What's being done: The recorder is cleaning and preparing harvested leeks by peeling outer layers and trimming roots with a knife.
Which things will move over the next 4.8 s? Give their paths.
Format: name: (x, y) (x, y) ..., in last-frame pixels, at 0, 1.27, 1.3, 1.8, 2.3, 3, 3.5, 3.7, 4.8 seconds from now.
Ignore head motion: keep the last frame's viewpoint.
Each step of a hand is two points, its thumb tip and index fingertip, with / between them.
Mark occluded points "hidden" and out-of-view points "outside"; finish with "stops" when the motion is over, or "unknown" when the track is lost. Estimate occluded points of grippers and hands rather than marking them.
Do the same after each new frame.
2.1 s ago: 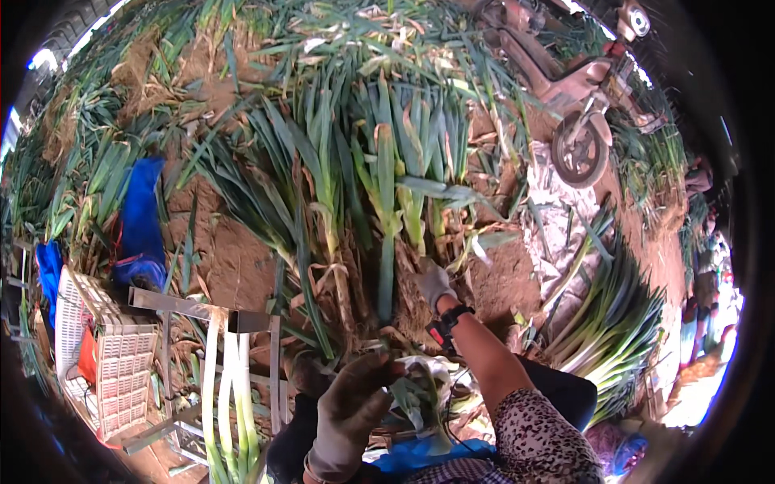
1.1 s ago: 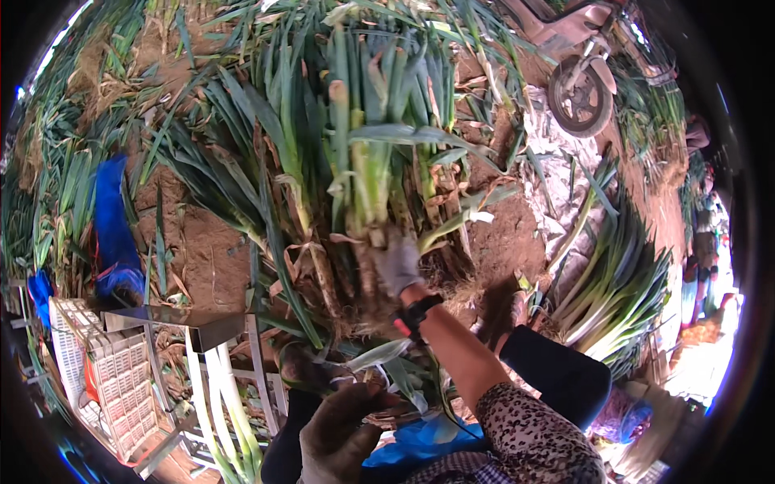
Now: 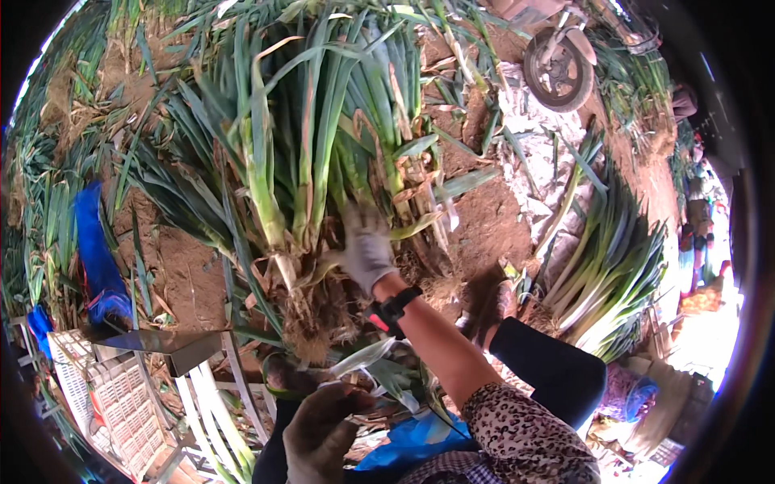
large leek with long white stalk: hidden hidden hidden (370, 204) (375, 221) (393, 259) (548, 467) (585, 466) (267, 452)
bunch of leeks with dry brown skins: (357, 194) (354, 183) (341, 179) (363, 197) (403, 200) stops
left hand: (341, 411)/(339, 373) (302, 402)/(310, 356) (304, 401)/(312, 354) (299, 404)/(309, 365) (302, 406)/(312, 367) (322, 403)/(330, 372) (431, 355)/(443, 345) (528, 397)/(541, 371) (178, 463)/(176, 408)
right hand: (322, 258)/(344, 204) (348, 237)/(349, 209) (335, 241)/(337, 209) (342, 259)/(361, 250) (366, 260)/(383, 233) (414, 347)/(425, 324) outside/(612, 470) unknown

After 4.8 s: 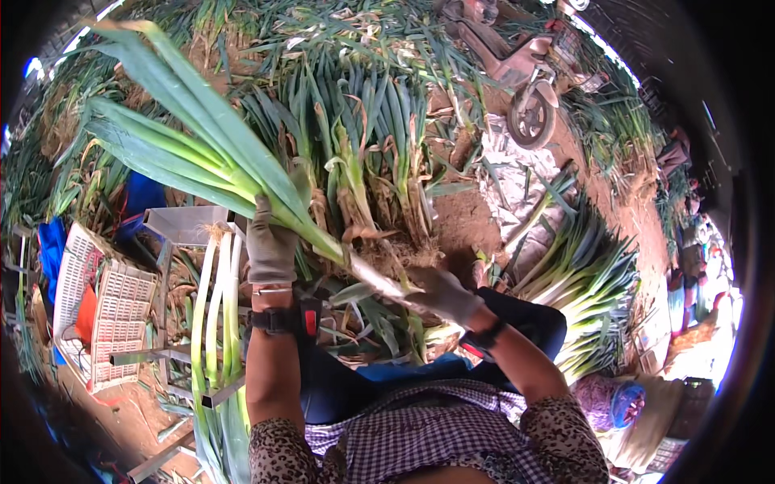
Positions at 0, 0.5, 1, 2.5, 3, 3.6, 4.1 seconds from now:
large leek with long white stalk: (303, 227) (279, 224) (273, 206) (292, 206) (293, 207) (287, 210) (285, 212)
left hand: (257, 190)/(271, 175) (248, 200)/(265, 196) (242, 186)/(264, 172) (280, 188)/(278, 175) (274, 183)/(272, 174) (267, 187)/(263, 177) (264, 192)/(279, 185)
right hand: (395, 297)/(394, 265) (298, 222)/(295, 228) (312, 248)/(313, 240) (321, 242)/(321, 232) (326, 230)/(325, 223) (318, 236)/(321, 232) (310, 247)/(308, 247)

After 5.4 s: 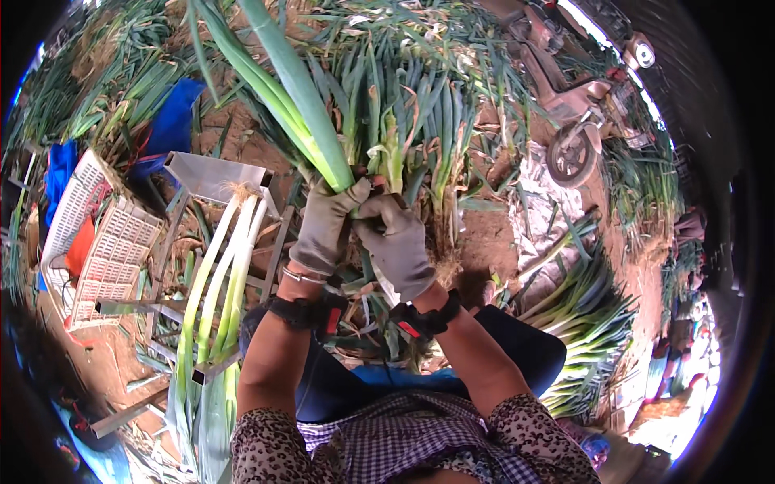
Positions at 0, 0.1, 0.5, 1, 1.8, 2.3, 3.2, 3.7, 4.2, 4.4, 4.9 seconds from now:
large leek with long white stalk: (348, 194) (352, 198) (347, 203) (350, 204) (334, 206) (354, 179) (348, 183) (490, 215) (521, 227) (529, 244) (481, 259)
left hand: (360, 181)/(365, 168) (360, 183)/(364, 171) (345, 174)/(347, 168) (333, 170)/(340, 173) (332, 166)/(329, 165) (389, 203)/(379, 200) (357, 171)/(353, 173) (413, 185)/(426, 177) (466, 207)/(461, 190) (452, 212)/(445, 201) (453, 233)/(445, 226)
right hand: (353, 225)/(359, 211) (361, 222)/(363, 211) (385, 236)/(385, 230) (253, 361)/(239, 324) (367, 311)/(367, 287) (378, 286)/(373, 264) (446, 308)/(456, 284) (625, 259)/(601, 250) (621, 279)/(610, 275) (583, 274)/(604, 266) (511, 275)/(529, 256)

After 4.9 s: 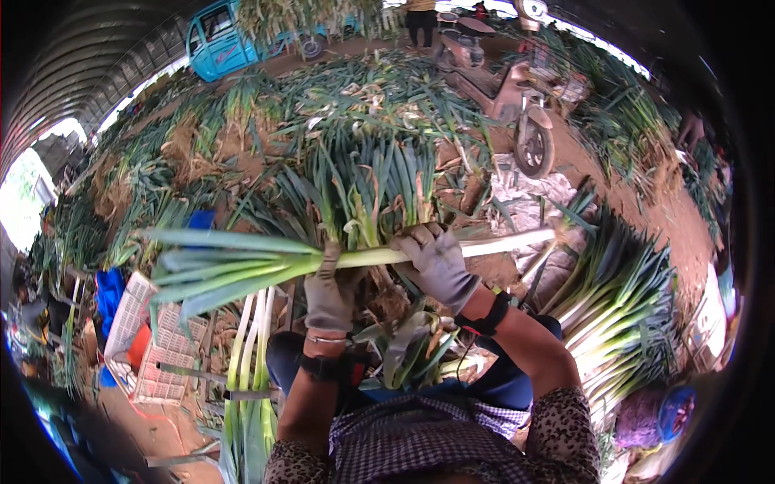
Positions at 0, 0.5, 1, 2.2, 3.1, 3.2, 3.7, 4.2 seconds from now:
large leek with long white stalk: (357, 258) (304, 265) (268, 265) (279, 261) (263, 261) (268, 259) (275, 267) (272, 267)
long outer leek leaf: hidden (282, 210) (305, 238) hidden (359, 273) stops
left hand: (324, 247)/(328, 247) (272, 250)/(291, 234) (253, 246)/(256, 243) (253, 251)/(266, 241) (246, 252)/(261, 241) (237, 249)/(251, 237) (249, 246)/(260, 240) (251, 248)/(257, 250)
right hand: (398, 262)/(393, 242) (306, 271)/(307, 251) (321, 314)/(322, 300) (283, 261)/(289, 259) (364, 332)/(359, 330) (356, 299)/(356, 299) (333, 328)/(338, 317) (375, 329)/(373, 320)

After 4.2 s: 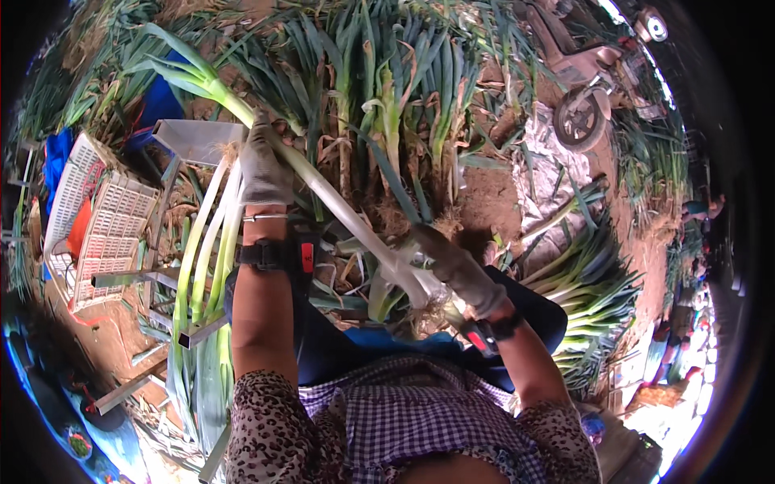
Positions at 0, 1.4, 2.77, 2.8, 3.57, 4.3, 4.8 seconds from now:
large leek with long white stalk: (285, 151) (347, 170) (473, 59) (422, 29) (181, 280) (183, 299) (182, 287)
left hand: (255, 112)/(265, 117) (335, 130)/(334, 135) (419, 217)/(439, 166) (255, 188)/(236, 111) (173, 308)/(166, 298) (157, 313)/(157, 307) (170, 305)/(163, 297)
right hand: (413, 282)/(405, 262) (411, 261)/(421, 242) unknown

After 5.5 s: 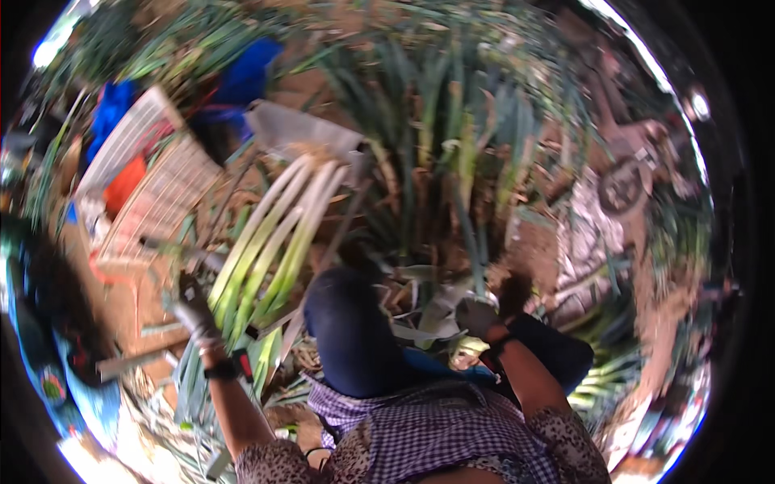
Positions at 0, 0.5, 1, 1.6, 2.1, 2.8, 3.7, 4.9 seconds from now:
bunch of leeks with dry brown skins: hidden (556, 177) (537, 183) (531, 180) (500, 181) stops
leeks with withered yellow leaves: hidden hidden hidden (516, 195) (516, 195) (491, 189) (529, 203) (529, 203)
left hand: (187, 277)/(178, 266) (477, 196)/(477, 173) (464, 205)/(467, 192) (474, 213)/(474, 202) (482, 214)/(478, 208) (474, 221)/(473, 214) (450, 197)/(444, 188) (476, 193)/(459, 182)
right hand: (454, 315)/(457, 310) (431, 290)/(431, 288) (494, 244)/(498, 241) (481, 224)/(491, 224) (487, 217)/(497, 222) (479, 222)/(476, 219) (474, 219)/(482, 223) (491, 237)/(487, 237)

